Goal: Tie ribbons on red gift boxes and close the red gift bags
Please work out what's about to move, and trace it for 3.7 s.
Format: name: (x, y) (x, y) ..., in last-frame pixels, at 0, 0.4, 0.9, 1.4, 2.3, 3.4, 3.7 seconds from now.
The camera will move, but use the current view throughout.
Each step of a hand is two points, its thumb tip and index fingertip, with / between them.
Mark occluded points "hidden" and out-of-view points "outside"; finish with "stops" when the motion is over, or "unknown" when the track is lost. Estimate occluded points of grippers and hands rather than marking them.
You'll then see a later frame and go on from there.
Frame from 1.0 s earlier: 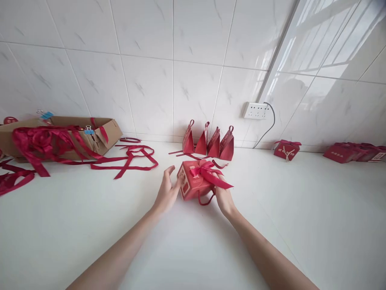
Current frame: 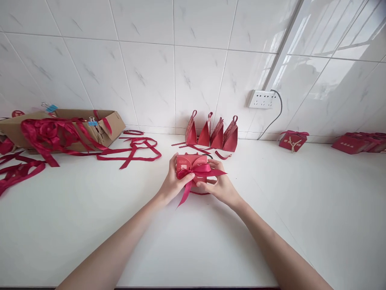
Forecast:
left hand: (194, 173)/(178, 154) (193, 171)/(178, 155) (191, 168)/(177, 155) (193, 171)/(178, 156) (189, 171)/(183, 156) (185, 165)/(180, 165) (181, 164)/(178, 163)
right hand: (201, 177)/(206, 163) (204, 171)/(206, 178) (201, 186)/(206, 188) (197, 194)/(204, 199) (207, 168)/(214, 178) (210, 169)/(218, 177) (216, 166)/(212, 161)

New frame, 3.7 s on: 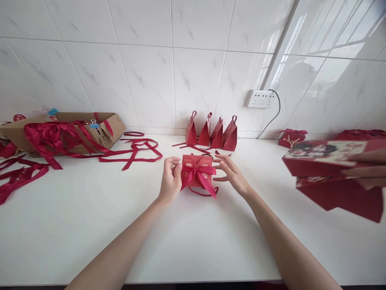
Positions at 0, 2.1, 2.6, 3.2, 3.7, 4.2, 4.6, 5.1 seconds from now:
small red gift box with ribbon bow: (197, 172) (203, 172) (198, 170) (124, 151) (124, 163) stops
red gift bag with cartoon couple: hidden (271, 172) (271, 172) (269, 165) (268, 162) (193, 196) (196, 197) (192, 199)
left hand: (182, 162)/(179, 161) (203, 194)/(184, 154) (197, 187)/(188, 157) (147, 154)/(106, 153) (158, 166)/(133, 149) (178, 161)/(184, 162) (196, 173)/(194, 172) (195, 170)/(193, 179)
right hand: (217, 163)/(213, 159) (214, 174)/(210, 166) (220, 165)/(219, 171) (273, 154)/(289, 142) (277, 155)/(281, 143) (211, 169)/(210, 160) (211, 172)/(209, 175) (208, 177)/(202, 177)

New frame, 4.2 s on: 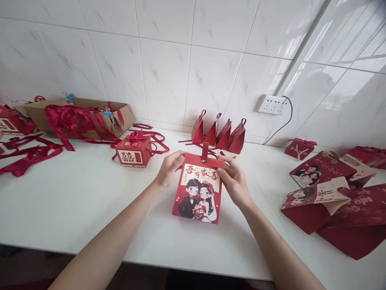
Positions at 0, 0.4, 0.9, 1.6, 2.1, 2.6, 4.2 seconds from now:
left hand: (187, 155)/(191, 158) (203, 169)/(201, 168) (202, 165)/(199, 174) (203, 166)/(201, 174) (205, 172)/(203, 175) (205, 171)/(203, 173) (202, 169)/(211, 169)
right hand: (217, 166)/(217, 158) (217, 169)/(215, 172) (213, 174)/(209, 173) (211, 170)/(212, 167) (212, 173)/(218, 164) (212, 173)/(218, 163) unknown

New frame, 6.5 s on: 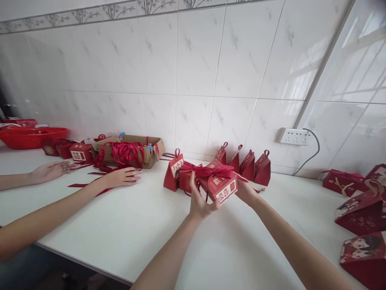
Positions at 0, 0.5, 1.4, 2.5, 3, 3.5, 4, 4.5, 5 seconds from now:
red gift box with bow and cord handle: (218, 183) (234, 205) (240, 216) (256, 235) (251, 233) (256, 236) stops
left hand: (220, 197)/(193, 171) (226, 205)/(226, 186) (228, 196)/(227, 187) (245, 219)/(247, 208) (246, 214)/(252, 213) (248, 212)/(253, 215) (249, 213)/(251, 215) (235, 196)/(218, 213) (241, 206)/(228, 215)
right hand: (232, 172)/(226, 178) (275, 193)/(255, 196) (258, 202)/(249, 198) (266, 198)/(255, 205) (267, 218)/(269, 226) (277, 232)/(292, 244) (283, 218)/(276, 216) (268, 215)/(280, 227) (274, 221)/(285, 235)

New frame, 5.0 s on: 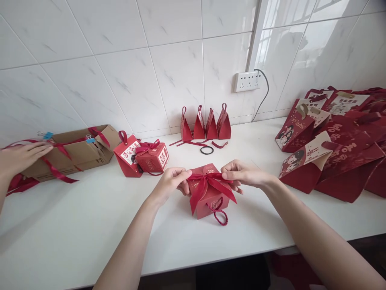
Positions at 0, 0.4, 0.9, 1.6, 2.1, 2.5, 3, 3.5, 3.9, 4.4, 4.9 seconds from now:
red gift box with bow and cord handle: (208, 192) (210, 185) (209, 182) (207, 180) (207, 180) (205, 180) (205, 180) (208, 184) (205, 181) (208, 178) (213, 151)
left hand: (193, 171)/(184, 185) (192, 166)/(181, 179) (193, 167)/(179, 179) (198, 179)/(198, 162) (195, 181)/(197, 160) (194, 181)/(196, 161) (193, 185)/(198, 162) unknown
right hand: (220, 175)/(233, 181) (221, 170)/(233, 174) (217, 164)/(227, 173) (214, 175)/(209, 155) (217, 177)/(209, 155) (216, 178)/(209, 155) (220, 184)/(210, 156) (221, 182)/(209, 158) (222, 186)/(210, 156) (217, 183)/(210, 155) (229, 144)/(215, 151)

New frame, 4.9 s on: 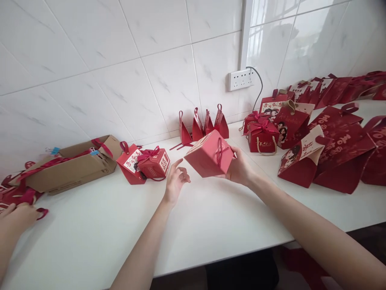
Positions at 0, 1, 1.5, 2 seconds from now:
red gift box with bow and cord handle: (210, 155) (174, 169) (107, 217) (109, 200)
left hand: (181, 169)/(184, 160) (205, 187)/(207, 186) (201, 191)/(200, 195) (198, 176)/(198, 179)
right hand: (225, 146)/(213, 153) (193, 165)/(193, 152) (129, 215)/(129, 193) (176, 188)/(175, 171)

